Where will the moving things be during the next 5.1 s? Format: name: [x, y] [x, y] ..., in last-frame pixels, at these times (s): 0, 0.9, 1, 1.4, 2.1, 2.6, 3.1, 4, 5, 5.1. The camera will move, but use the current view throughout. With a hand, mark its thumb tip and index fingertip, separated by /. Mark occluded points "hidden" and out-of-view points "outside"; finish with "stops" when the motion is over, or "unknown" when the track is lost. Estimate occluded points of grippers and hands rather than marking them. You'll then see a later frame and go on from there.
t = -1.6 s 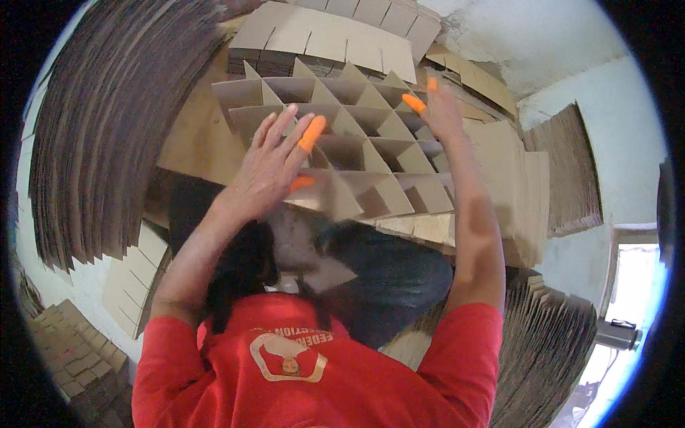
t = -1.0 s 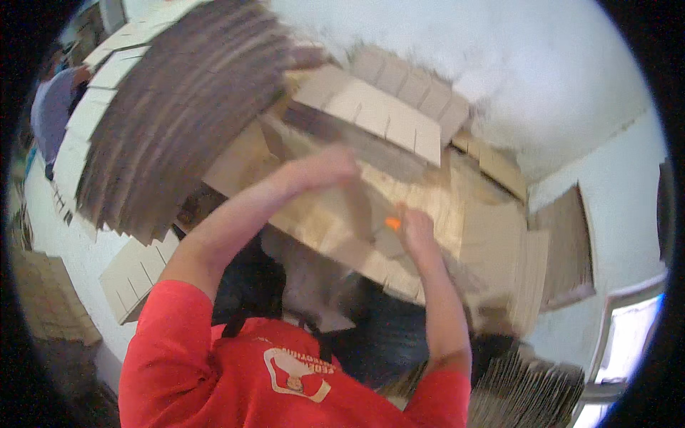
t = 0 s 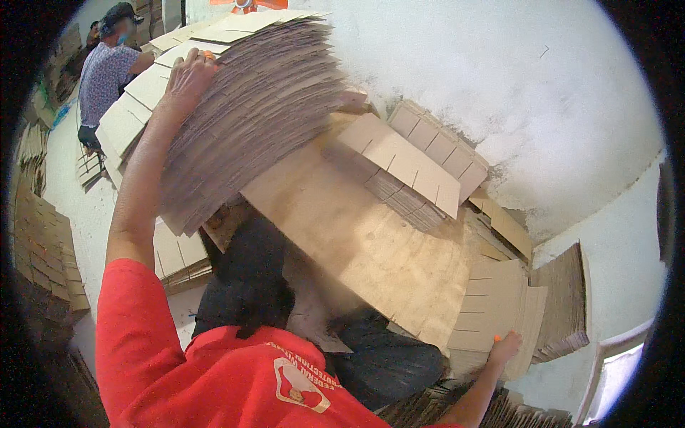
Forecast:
cardboard divider grid: [193, 45] [219, 41] [219, 41] hidden hidden hidden hidden hidden hidden hidden
slotted cardboard sheet: [490, 308] [503, 243] [453, 221] [385, 230] [484, 248] [477, 248] [480, 244] [465, 241] [474, 238] [473, 237]
long slotted cardboard strip: [401, 160] [401, 160] [401, 160] [401, 160] [417, 165] [418, 177] [409, 199] [405, 240] [409, 247] [406, 250]
long slotted cardboard strip: hidden hidden hidden hidden hidden hidden [416, 164] [411, 165] [409, 187] [408, 195]
left hand: [204, 69]/[206, 60] [351, 177]/[354, 153] [371, 196]/[376, 180] [360, 192]/[366, 195] [412, 183]/[413, 183] [412, 210]/[420, 203] [399, 236]/[405, 232] [405, 190]/[414, 182] [414, 220]/[419, 214] [414, 227]/[418, 222]
right hand: [499, 340]/[514, 331] [521, 301]/[519, 295] [497, 286]/[492, 280] [420, 265]/[419, 263] [475, 281]/[472, 289] [461, 280]/[458, 281] [450, 280]/[454, 286] [434, 281]/[437, 280] [437, 275]/[438, 279] [434, 273]/[436, 277]

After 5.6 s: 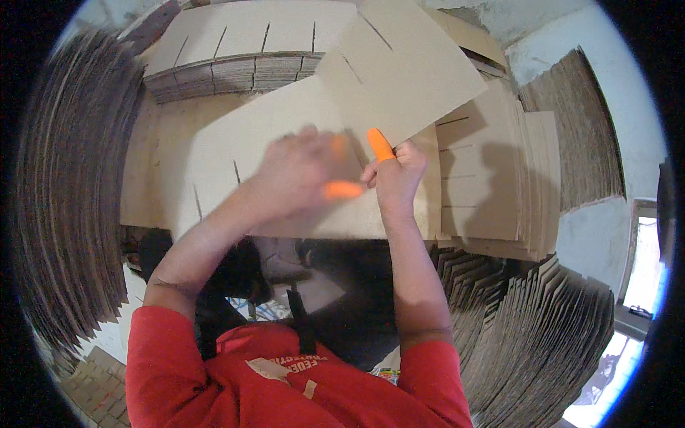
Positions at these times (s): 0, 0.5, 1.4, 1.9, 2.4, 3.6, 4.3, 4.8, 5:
long slotted cardboard strip: [257, 150] [280, 158] [275, 171] [277, 194] hidden hidden hidden hidden hidden
long slotted cardboard strip: [246, 30] [245, 35] [223, 54] [246, 98] [299, 140] [298, 167] hidden hidden hidden
long slotted cardboard strip: hidden hidden hidden [241, 15] [247, 29] [243, 40] [216, 128] hidden hidden
cardboard divider grid: hidden hidden hidden hidden hidden hidden hidden [269, 153] [253, 162]
left hand: [335, 176]/[330, 138] [275, 57]/[279, 47] [279, 50]/[285, 36] [324, 121]/[322, 110] [290, 58]/[285, 30] [296, 35]/[319, 9] [313, 104]/[327, 78] [203, 126]/[186, 78] [175, 187]/[151, 135]
right hand: [383, 151]/[376, 152] [375, 153]/[374, 160] [373, 151]/[373, 159] [397, 147]/[393, 139] [395, 144]/[396, 150] [377, 136]/[397, 171] [382, 157]/[387, 159] [361, 77]/[359, 68] [351, 105]/[349, 89]

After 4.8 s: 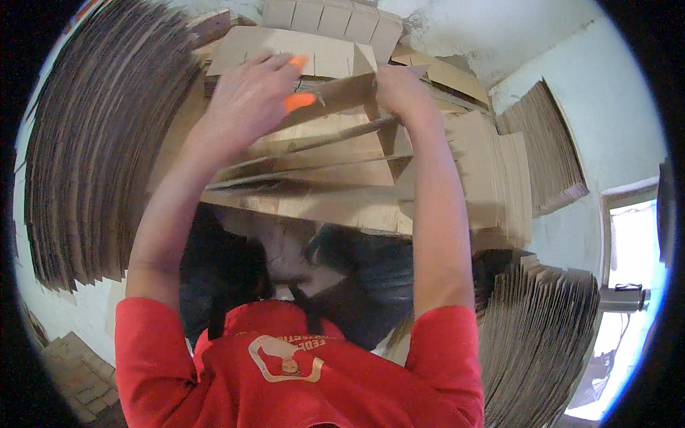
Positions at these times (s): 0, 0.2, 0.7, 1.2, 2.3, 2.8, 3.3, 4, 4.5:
cardboard divider grid: [316, 139] [305, 142] [311, 144] [319, 144] [326, 155] [301, 154] [297, 150] [295, 158] [292, 152]
slotted cardboard sheet: [473, 171] [473, 171] [473, 171] [473, 171] [522, 129] [407, 140] [407, 138] [379, 151] [357, 146]
left hand: [302, 95]/[300, 63] [254, 138]/[248, 95] [289, 122]/[284, 78] [283, 102]/[288, 77] [304, 184]/[302, 164] [311, 186]/[308, 179] [295, 142]/[292, 135] [290, 124]/[287, 112] [274, 100]/[273, 96]
right hand: [387, 95]/[385, 90] [373, 118]/[372, 108] [397, 128]/[402, 118] [470, 163]/[486, 152] [553, 154]/[567, 139] [463, 154]/[473, 120] [454, 154]/[465, 121] [429, 161]/[432, 127] [395, 156]/[390, 132]

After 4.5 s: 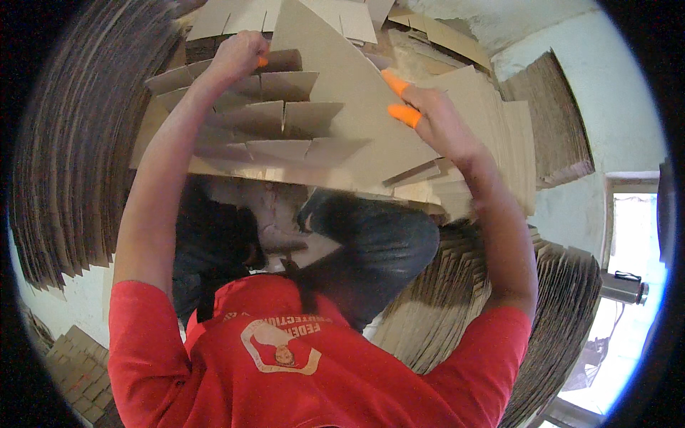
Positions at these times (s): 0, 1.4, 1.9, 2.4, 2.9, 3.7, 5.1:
cardboard divider grid: [278, 112] [289, 123] [319, 113] [319, 113] [262, 126] [251, 128] [296, 113]
slotted cardboard sheet: [348, 102] [341, 107] [349, 116] [349, 116] hidden hidden hidden
slotted cardboard sheet: [471, 118] [471, 118] [471, 118] [493, 124] [376, 125] [261, 127] [290, 111]
left hand: [257, 59]/[256, 55] [303, 168]/[313, 164] [239, 203]/[247, 151] [218, 187]/[210, 148] [277, 180]/[278, 152] [280, 163]/[279, 159] [284, 158]/[286, 144]
right hand: [391, 112]/[386, 87] [389, 145]/[371, 96] [453, 126]/[466, 108] [508, 147]/[528, 139] [476, 101]/[493, 52] [392, 104]/[389, 57] [329, 140]/[328, 131]

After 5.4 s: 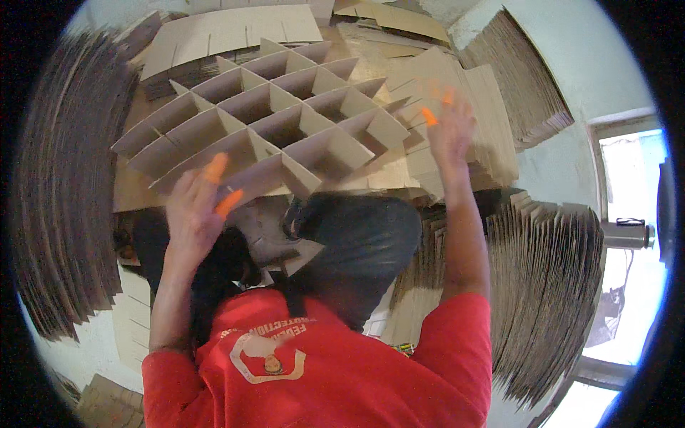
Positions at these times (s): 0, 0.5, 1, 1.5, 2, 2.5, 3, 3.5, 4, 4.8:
cardboard divider grid: [273, 118] [273, 118] [190, 165] [180, 177] [222, 165] [224, 135] [228, 120] [196, 84] hidden hidden
slotted cardboard sheet: [433, 112] [451, 102] [230, 110] [184, 139] [180, 153] [185, 149] hidden hidden hidden hidden
slotted cardboard sheet: hidden hidden hidden hidden [431, 114] [431, 114] [431, 114] [431, 114] [431, 114] [447, 111]
left hand: [234, 193]/[226, 157] [195, 200]/[182, 170] [202, 212]/[198, 193] [204, 208]/[201, 196] [205, 203]/[204, 193] [205, 200]/[201, 184] [198, 143]/[191, 87] [194, 103]/[198, 87] unknown
right hand: [424, 110]/[442, 93] [479, 120]/[495, 114] [341, 105]/[343, 21] [271, 120]/[256, 43] [250, 151]/[229, 111] [247, 183]/[241, 162] [285, 105]/[294, 82] [329, 92]/[321, 66] [462, 110]/[479, 94] [487, 117]/[492, 119]

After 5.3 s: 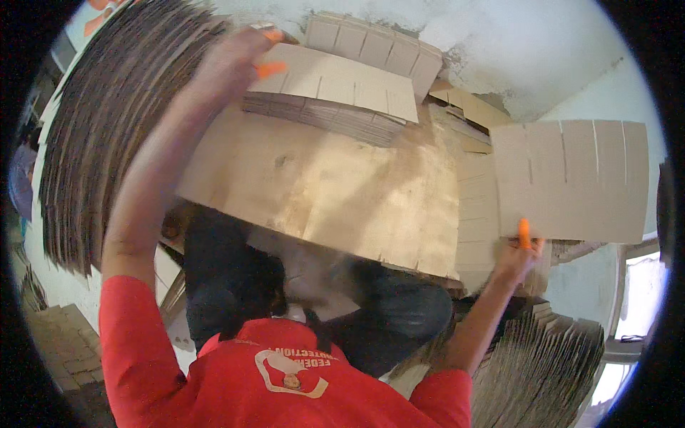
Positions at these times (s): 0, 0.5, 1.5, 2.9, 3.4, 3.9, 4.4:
slotted cardboard sheet: [570, 180] [527, 167] [461, 139] [434, 143] [441, 146] [441, 142] [436, 146]
long slotted cardboard strip: [330, 80] [332, 83] [323, 112] [306, 148] [309, 147] [333, 195] [327, 186]
long slotted cardboard strip: hidden hidden [369, 76] [369, 76] [369, 76] [369, 76] [340, 85]
left hand: [278, 66]/[277, 37] [362, 114]/[364, 101] [356, 148]/[363, 137] [339, 189]/[350, 176] [343, 196]/[359, 179] [374, 166]/[380, 129] [355, 112]/[360, 104]
right hand: [533, 233]/[536, 221] [476, 208]/[494, 203] [425, 182]/[440, 172] [410, 201]/[412, 182] [417, 182]/[421, 171] [390, 184]/[401, 179] [389, 191]/[405, 183]

